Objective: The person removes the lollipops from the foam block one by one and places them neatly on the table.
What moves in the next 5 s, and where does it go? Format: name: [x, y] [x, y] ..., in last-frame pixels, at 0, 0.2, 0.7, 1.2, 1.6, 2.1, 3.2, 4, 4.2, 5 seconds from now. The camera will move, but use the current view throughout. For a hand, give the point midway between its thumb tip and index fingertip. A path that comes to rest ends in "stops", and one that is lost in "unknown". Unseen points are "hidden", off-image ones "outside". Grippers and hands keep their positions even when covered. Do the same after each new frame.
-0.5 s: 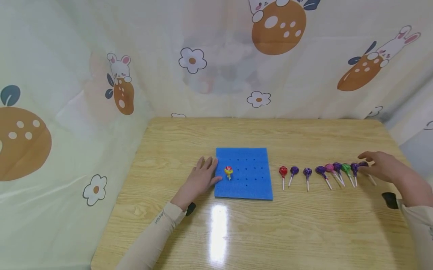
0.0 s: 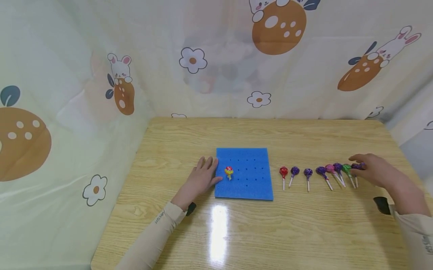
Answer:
right hand: [353, 164] [348, 165] [335, 164] [323, 165] [311, 169] [290, 171] [241, 172] [235, 170] [234, 169] [243, 169]

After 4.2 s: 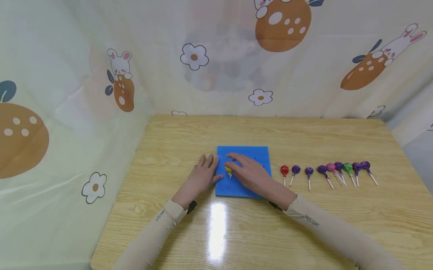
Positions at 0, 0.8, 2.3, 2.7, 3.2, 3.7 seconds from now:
yellow lollipop: [229, 171] [238, 171] [264, 176] [276, 176] [293, 174] [313, 169]
right hand: [235, 167] [243, 167] [270, 172] [282, 171] [298, 169] [317, 164]

